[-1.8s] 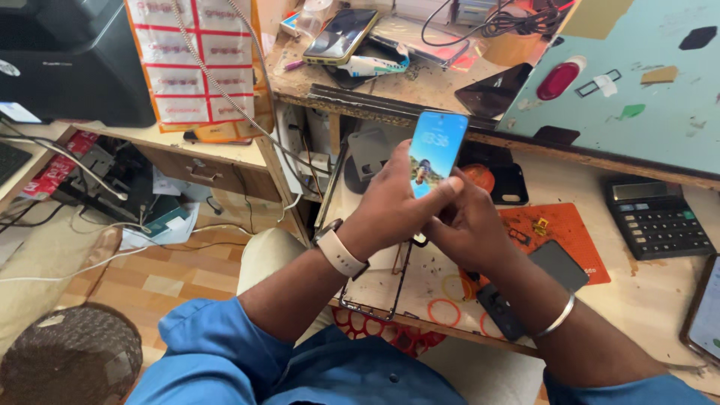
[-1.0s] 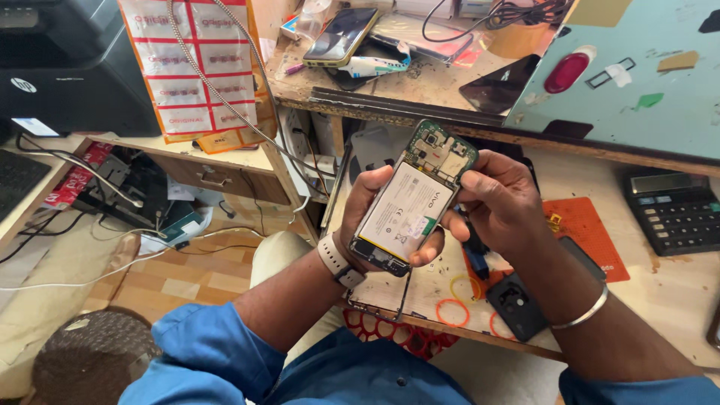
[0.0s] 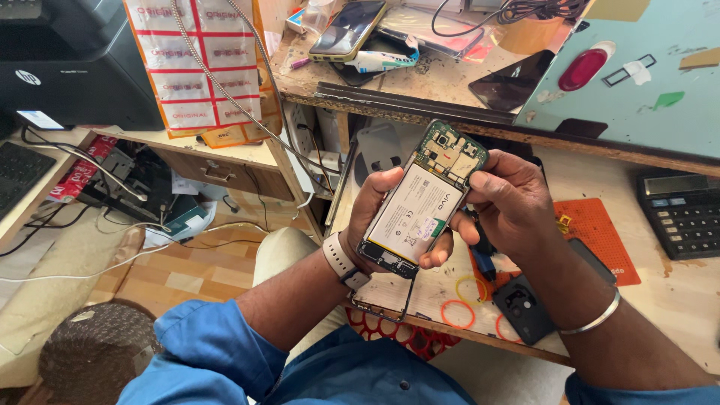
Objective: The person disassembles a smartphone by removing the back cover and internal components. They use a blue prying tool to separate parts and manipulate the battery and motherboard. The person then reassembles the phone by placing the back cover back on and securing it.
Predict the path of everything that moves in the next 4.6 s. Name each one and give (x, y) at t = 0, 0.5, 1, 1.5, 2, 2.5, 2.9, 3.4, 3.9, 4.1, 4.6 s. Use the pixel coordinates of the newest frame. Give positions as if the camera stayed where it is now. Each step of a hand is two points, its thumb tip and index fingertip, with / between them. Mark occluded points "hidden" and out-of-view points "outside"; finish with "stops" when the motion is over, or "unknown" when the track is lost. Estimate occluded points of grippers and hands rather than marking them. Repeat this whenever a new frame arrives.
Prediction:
left hand: (393, 161)/(468, 189) (394, 164)/(469, 190) (392, 165)/(467, 188) (393, 165)/(467, 189) (392, 157)/(468, 188) (390, 157)/(465, 183) (391, 158)/(465, 178) (401, 165)/(455, 182) (414, 173)/(458, 196) (416, 173)/(456, 193) (420, 178)/(455, 196)
right hand: (481, 176)/(465, 172) (481, 178)/(465, 173) (481, 179)/(466, 174) (480, 178)/(464, 174) (480, 175)/(457, 171) (484, 168)/(456, 169) (482, 170)/(455, 170) (461, 178)/(471, 168) (452, 183)/(459, 177) (449, 184)/(452, 174) (449, 188)/(455, 181)

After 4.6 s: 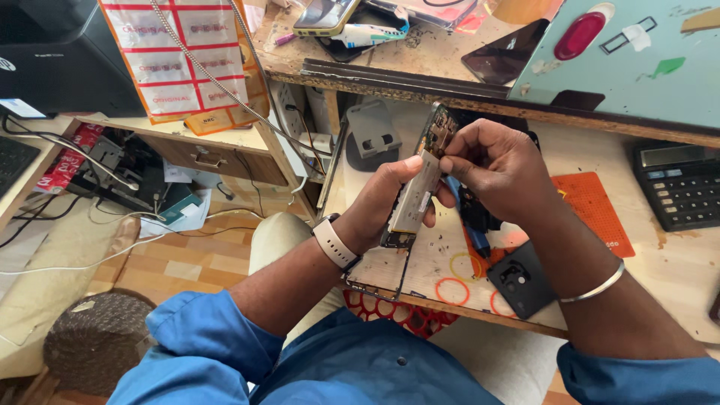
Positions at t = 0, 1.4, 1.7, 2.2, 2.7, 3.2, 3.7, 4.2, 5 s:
opened smartphone with exposed battery: (419, 178) (420, 182) (419, 181) (424, 185) (423, 186) (425, 185) (380, 154) stops
left hand: (414, 156)/(450, 173) (420, 158)/(450, 177) (418, 157)/(449, 178) (426, 167)/(449, 191) (423, 163)/(447, 185) (427, 168)/(451, 192) (346, 119)/(438, 126) (346, 121)/(437, 132) (349, 122)/(443, 134)
right hand: (444, 165)/(450, 158) (442, 165)/(449, 157) (437, 165)/(439, 151) (443, 165)/(446, 158) (437, 165)/(439, 153) (447, 166)/(452, 160) (444, 161)/(462, 155) (461, 199)/(465, 172) (446, 156)/(457, 154)

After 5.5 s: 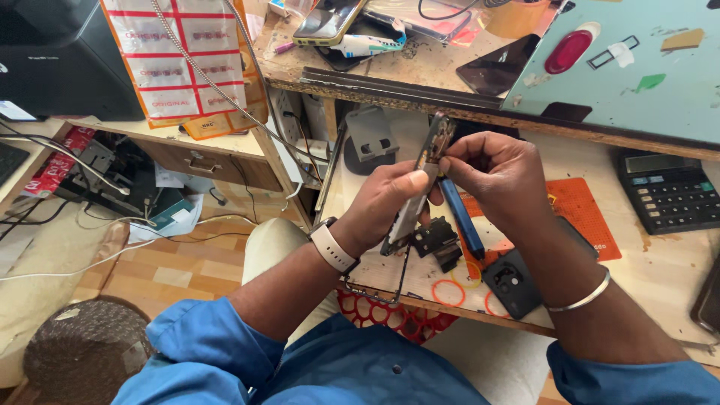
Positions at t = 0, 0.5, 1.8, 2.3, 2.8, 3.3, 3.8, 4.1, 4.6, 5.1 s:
opened smartphone with exposed battery: (419, 186) (421, 189) (415, 181) (407, 173) (404, 172) (419, 184) (421, 189) (419, 192) (411, 179) (412, 180)
left hand: (417, 175)/(446, 174) (422, 185)/(450, 180) (405, 159)/(444, 175) (391, 142)/(439, 158) (381, 137)/(439, 155) (403, 160)/(455, 172) (416, 171)/(455, 182) (416, 174)/(458, 182) (396, 150)/(451, 163) (396, 150)/(450, 162)
right hand: (445, 164)/(448, 157) (450, 167)/(452, 158) (449, 168)/(457, 162) (440, 164)/(440, 143) (451, 164)/(456, 158) (469, 145)/(471, 133) (467, 151)/(474, 141) (471, 152)/(476, 146) (464, 156)/(468, 142) (463, 157)/(466, 139)

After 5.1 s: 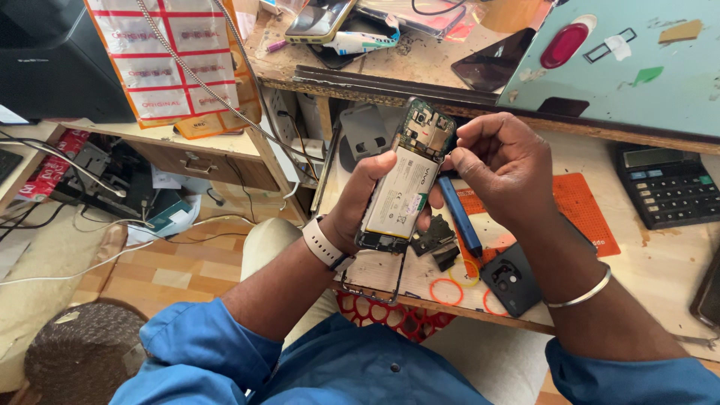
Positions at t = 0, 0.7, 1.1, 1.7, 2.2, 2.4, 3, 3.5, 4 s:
opened smartphone with exposed battery: (407, 178) (392, 167) (378, 161) (361, 155) (321, 231) (325, 231) (331, 235) (331, 240) (346, 254)
blue-handled prying tool: (459, 215) (459, 215) (459, 215) (459, 215) (459, 215) (459, 215) (467, 218) (534, 207) (440, 269)
left hand: (390, 148)/(445, 159) (367, 137)/(435, 149) (340, 129)/(428, 139) (321, 129)/(390, 119) (300, 208)/(357, 197) (306, 210)/(359, 199) (306, 211)/(368, 205) (307, 209)/(375, 216) (323, 229)/(379, 244)
right hand: (458, 154)/(461, 135) (461, 156)/(461, 151) (453, 211)/(470, 200) (507, 130)/(510, 158) (479, 152)/(483, 166) (469, 156)/(472, 167) (464, 249)/(486, 232) (465, 232)/(468, 214) (385, 259)/(399, 232)

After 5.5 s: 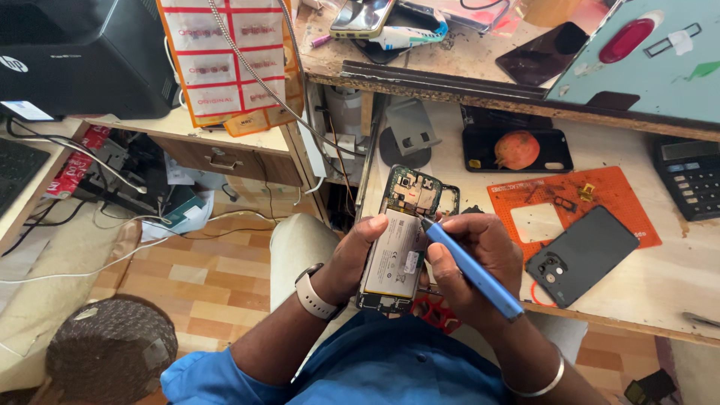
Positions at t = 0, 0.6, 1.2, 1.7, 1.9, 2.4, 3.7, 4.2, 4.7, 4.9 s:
blue-handled prying tool: (471, 269) (436, 280) (458, 278) (462, 252) (470, 243) (472, 242) (456, 245) (458, 236) (458, 239) (452, 258)
left hand: (379, 215)/(429, 233) (378, 211)/(432, 218) (378, 214)/(428, 225) (383, 216)/(428, 232) (385, 221)/(432, 237) (386, 220)/(435, 237) (387, 218)/(431, 238) (390, 221)/(430, 242) stops
right hand: (434, 248)/(444, 228) (412, 253)/(415, 228) (429, 242)/(437, 213) (429, 230)/(441, 202) (431, 230)/(448, 200) (440, 226)/(458, 199) (425, 234)/(442, 204) (425, 226)/(439, 195) (429, 227)/(440, 197) (423, 238)/(439, 212)

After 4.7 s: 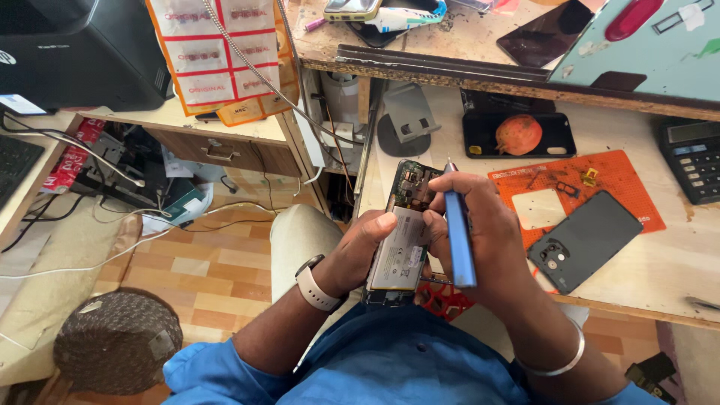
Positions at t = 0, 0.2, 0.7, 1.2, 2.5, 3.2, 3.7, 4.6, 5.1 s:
blue-handled prying tool: (458, 227) (452, 247) (439, 275) (438, 264) (512, 250) (504, 248) (456, 269) (481, 264) (455, 269)
left hand: (387, 214)/(432, 232) (385, 210)/(429, 233) (386, 210)/(429, 223) (385, 212)/(420, 233) (382, 214)/(436, 221) (379, 206)/(433, 220) (376, 197)/(431, 199) (377, 201)/(435, 210) (378, 197)/(430, 200)
right hand: (428, 215)/(439, 184) (422, 226)/(438, 199) (416, 244)/(429, 229) (403, 246)/(420, 220) (467, 238)/(472, 217) (454, 235)/(463, 212) (427, 248)/(430, 224) (463, 255)/(464, 225) (434, 259)/(445, 229)

